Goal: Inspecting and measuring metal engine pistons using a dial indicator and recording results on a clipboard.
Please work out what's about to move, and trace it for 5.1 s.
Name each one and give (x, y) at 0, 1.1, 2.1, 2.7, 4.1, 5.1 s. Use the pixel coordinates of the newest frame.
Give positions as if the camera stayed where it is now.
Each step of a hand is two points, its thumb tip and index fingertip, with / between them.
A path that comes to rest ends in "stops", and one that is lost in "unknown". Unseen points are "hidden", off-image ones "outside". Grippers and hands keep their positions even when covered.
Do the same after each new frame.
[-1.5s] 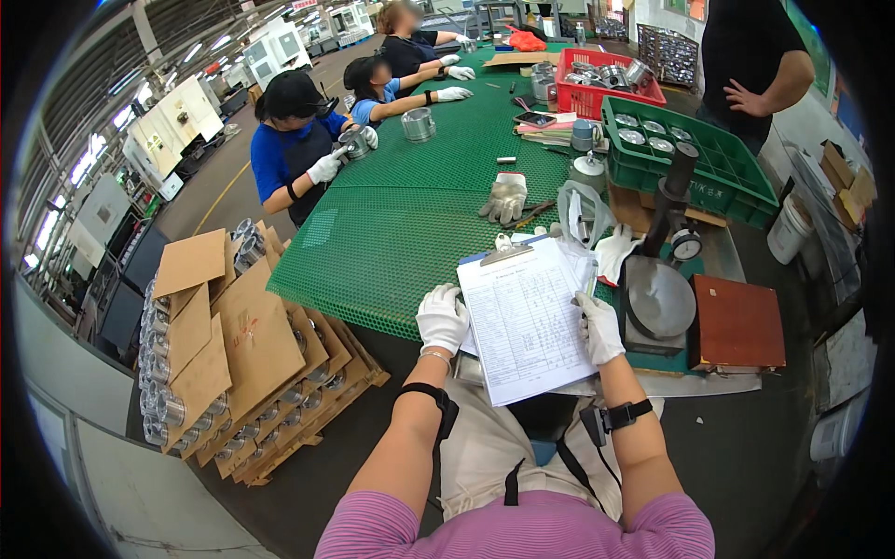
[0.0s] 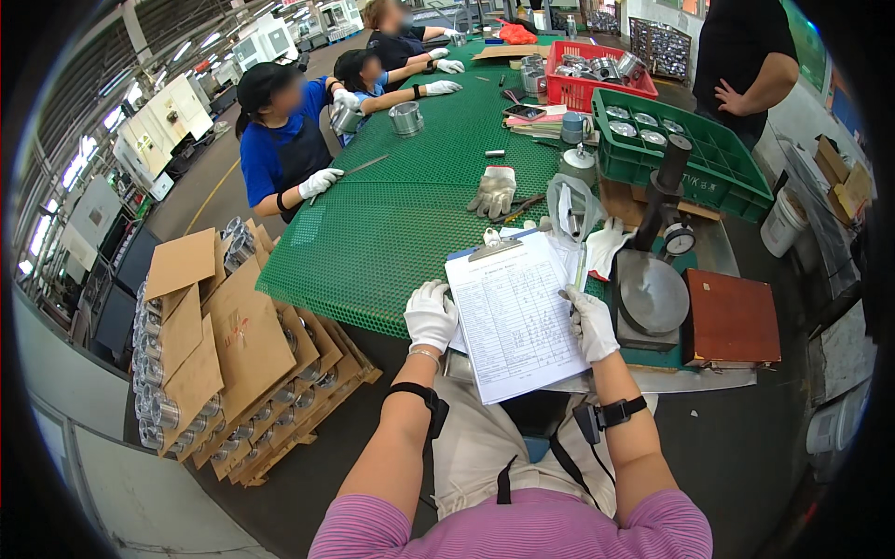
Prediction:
blue clipboard with inspection sheets: (516, 316) (517, 316) (517, 313) (520, 317) (528, 301) (528, 301)
light green pen: (578, 273) (582, 274) (584, 279) (594, 259) stops
left hand: (447, 298)/(444, 286) (447, 299)/(445, 288) (444, 295)/(443, 284) (445, 297)/(444, 286) (435, 303)/(435, 292) (511, 275)/(517, 258)
right hand: (570, 286)/(559, 297) (569, 289)/(559, 301) (568, 286)/(565, 301) (586, 256)/(584, 261) (658, 248)/(659, 244) (736, 316)/(725, 320)

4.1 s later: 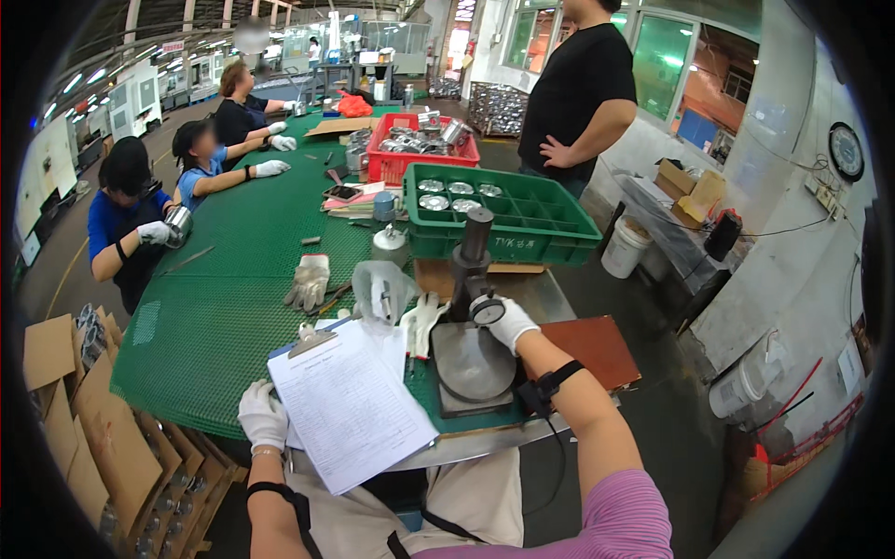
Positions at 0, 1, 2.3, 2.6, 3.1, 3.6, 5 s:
reddish-brown wooden gauge block case: (587, 355) (587, 355) (576, 342) (573, 344) (573, 343) (575, 345) (581, 351)
small steel gauge block: hidden (567, 372) (603, 351) (590, 360) hidden hidden hidden
left hand: (272, 400)/(269, 389) (328, 369)/(330, 352) (572, 259)/(558, 259) (566, 256)/(556, 255) (568, 256)/(559, 253) (570, 257)/(559, 255) (583, 347)/(575, 348)
right hand: (480, 311)/(481, 306) (574, 357)/(563, 363) (607, 355)/(604, 349) (595, 363)/(590, 355) (604, 352)/(602, 346) (620, 341)/(619, 342) (584, 399)/(595, 413)

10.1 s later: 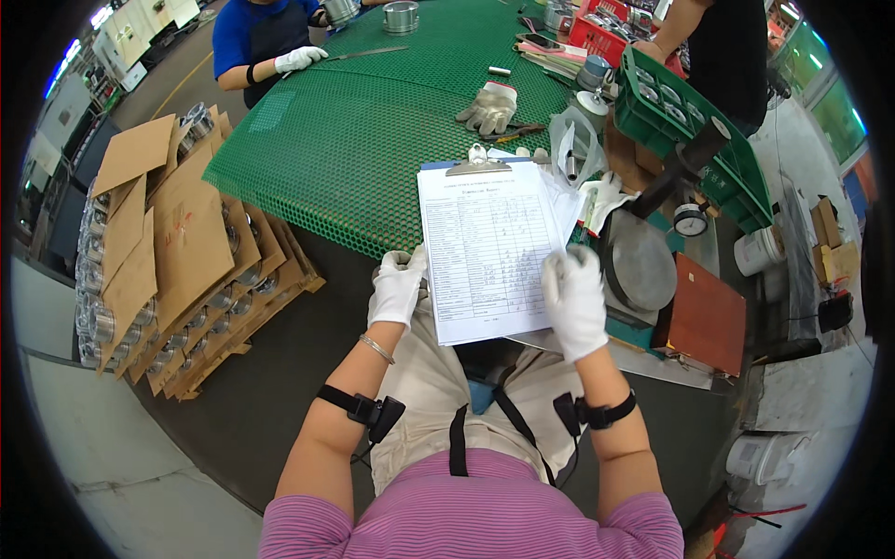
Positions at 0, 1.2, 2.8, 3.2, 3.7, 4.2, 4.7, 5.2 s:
light green pen: (586, 210) (571, 218) (559, 239) (559, 239) (559, 239) (575, 240) stops
left hand: (422, 250)/(413, 262) (444, 261)/(421, 259) (436, 264)/(416, 259) stops
right hand: (547, 269)/(558, 258) (538, 225)/(544, 228) (519, 227)/(525, 239) (522, 227)/(527, 239) (522, 225)/(530, 237) (535, 230)/(543, 239) stops

